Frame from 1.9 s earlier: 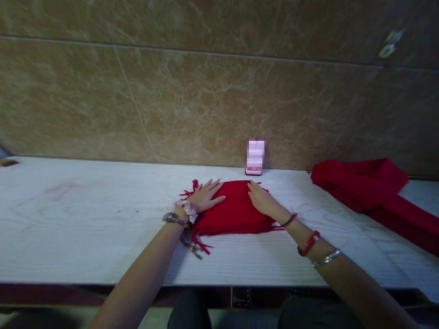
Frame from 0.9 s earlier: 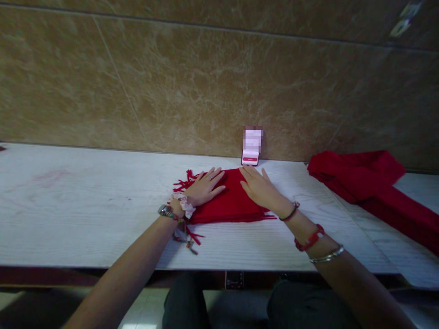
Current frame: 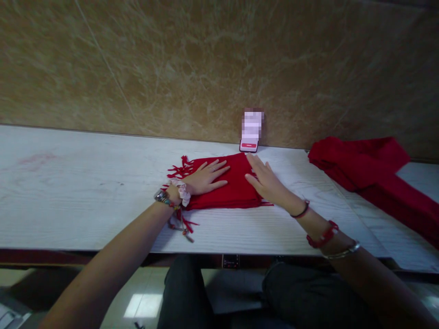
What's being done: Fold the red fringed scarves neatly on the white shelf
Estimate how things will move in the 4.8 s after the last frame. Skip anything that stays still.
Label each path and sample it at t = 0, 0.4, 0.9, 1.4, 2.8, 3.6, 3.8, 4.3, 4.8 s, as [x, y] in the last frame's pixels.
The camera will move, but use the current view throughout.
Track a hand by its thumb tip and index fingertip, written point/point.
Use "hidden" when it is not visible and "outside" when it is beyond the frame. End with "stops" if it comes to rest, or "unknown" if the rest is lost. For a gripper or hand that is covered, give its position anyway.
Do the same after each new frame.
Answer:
red fringed scarf: [230, 186] [219, 183] [229, 168] [229, 166] [212, 182] [210, 185] [208, 185] [203, 186] [199, 186]
left hand: [226, 182]/[229, 168] [207, 168]/[204, 159] [235, 201]/[242, 180] [242, 195]/[248, 179] [189, 175]/[201, 181] [186, 182]/[200, 186] [183, 182]/[194, 186] [159, 179]/[171, 184] unknown
right hand: [245, 177]/[244, 159] [251, 183]/[246, 171] [259, 192]/[255, 173] [262, 193]/[254, 178] [280, 198]/[272, 184] [232, 189]/[233, 173] [236, 190]/[237, 175] [265, 195]/[262, 180] [282, 196]/[277, 181]

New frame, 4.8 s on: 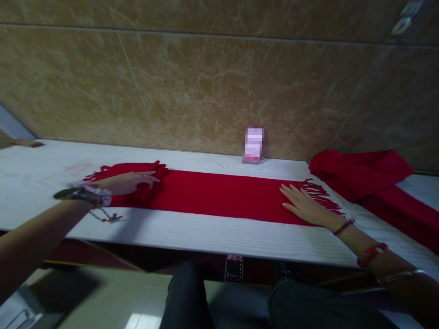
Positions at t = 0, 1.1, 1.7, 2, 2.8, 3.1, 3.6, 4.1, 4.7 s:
red fringed scarf: [206, 193] [195, 195] [184, 188] [185, 187] [182, 190] [202, 196] [200, 193] [191, 193] [194, 193]
right hand: [283, 205]/[278, 190] [294, 181]/[293, 177] [310, 186]/[307, 183] [302, 185]/[302, 178] [259, 193]/[257, 181] unknown

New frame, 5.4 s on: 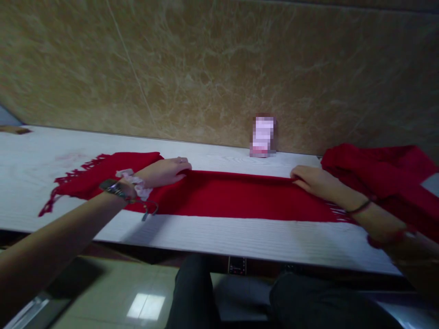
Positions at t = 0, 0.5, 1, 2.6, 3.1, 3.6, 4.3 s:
red fringed scarf: [206, 193] [201, 201] [182, 195] [201, 197] [204, 202] [204, 205] [183, 195]
left hand: [185, 176]/[190, 175] [165, 177]/[165, 161] [119, 168]/[130, 146] [179, 192]/[188, 188] [179, 202]/[190, 198] [195, 208]/[201, 204] [252, 214]/[263, 201]
right hand: [294, 182]/[291, 185] [271, 205]/[264, 193] [239, 210]/[228, 196] [298, 207]/[280, 198] [305, 219]/[285, 210] [305, 225]/[284, 220] [359, 231]/[353, 214]

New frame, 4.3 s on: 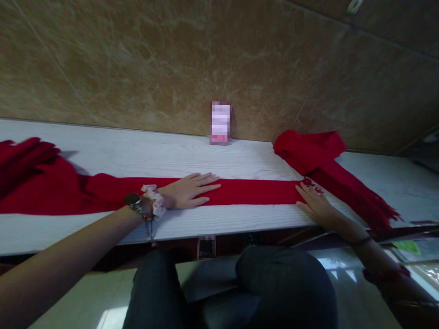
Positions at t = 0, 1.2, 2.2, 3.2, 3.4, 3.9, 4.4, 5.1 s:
red fringed scarf: [127, 190] [116, 190] [123, 190] [116, 184] [115, 184] [119, 186] [85, 178] [117, 182]
left hand: [207, 200]/[219, 187] [216, 189]/[223, 181] [228, 179]/[224, 180] [241, 157]/[248, 155] [247, 151]/[252, 149] [239, 163]/[244, 141] [222, 161]/[235, 150] [222, 179]/[222, 169]
right hand: [297, 201]/[294, 189] [246, 201]/[241, 189] [242, 194]/[238, 195] [247, 160]/[241, 158] [244, 157]/[241, 157] [252, 145]/[245, 141] [267, 112]/[261, 109] unknown

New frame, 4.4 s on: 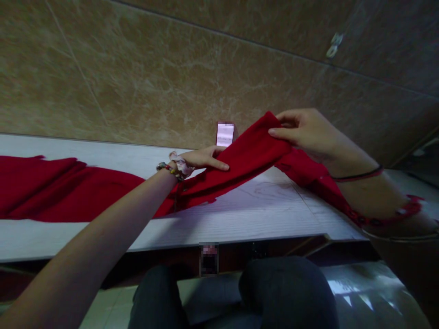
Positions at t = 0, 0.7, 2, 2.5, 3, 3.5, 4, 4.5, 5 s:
red fringed scarf: [123, 186] [135, 192] [122, 193] [113, 181] [115, 180] [123, 190] [134, 188] stops
left hand: [231, 173]/[240, 163] [227, 190]/[227, 181] [191, 209]/[207, 203] [195, 188]/[194, 186] [195, 186]/[200, 185] [205, 195]/[213, 193] [209, 194]/[213, 193] [212, 188]/[215, 189] [223, 194]/[225, 190]

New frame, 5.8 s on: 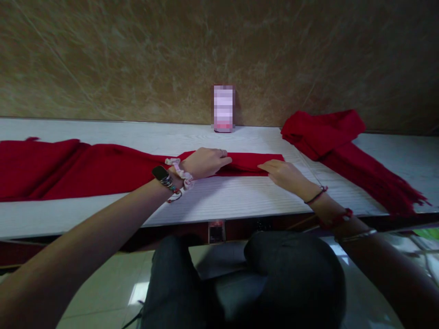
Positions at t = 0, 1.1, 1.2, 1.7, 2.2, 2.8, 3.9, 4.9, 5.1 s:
red fringed scarf: [127, 166] [127, 172] [134, 172] [167, 173] [160, 176] [138, 176] [137, 177] [133, 184] [135, 184]
left hand: [223, 165]/[227, 165] [230, 176]/[235, 163] [220, 172]/[225, 161] [154, 162]/[155, 148] [109, 166]/[103, 151] outside [42, 164]/[45, 142] [24, 188]/[54, 179] [28, 199]/[60, 184]
right hand: [270, 171]/[257, 168] [254, 164]/[250, 154] [262, 165]/[258, 155] [245, 160]/[241, 148] [191, 177]/[186, 163] [192, 178]/[185, 166] [165, 171]/[160, 159] [160, 182]/[150, 185] [171, 188]/[158, 184]

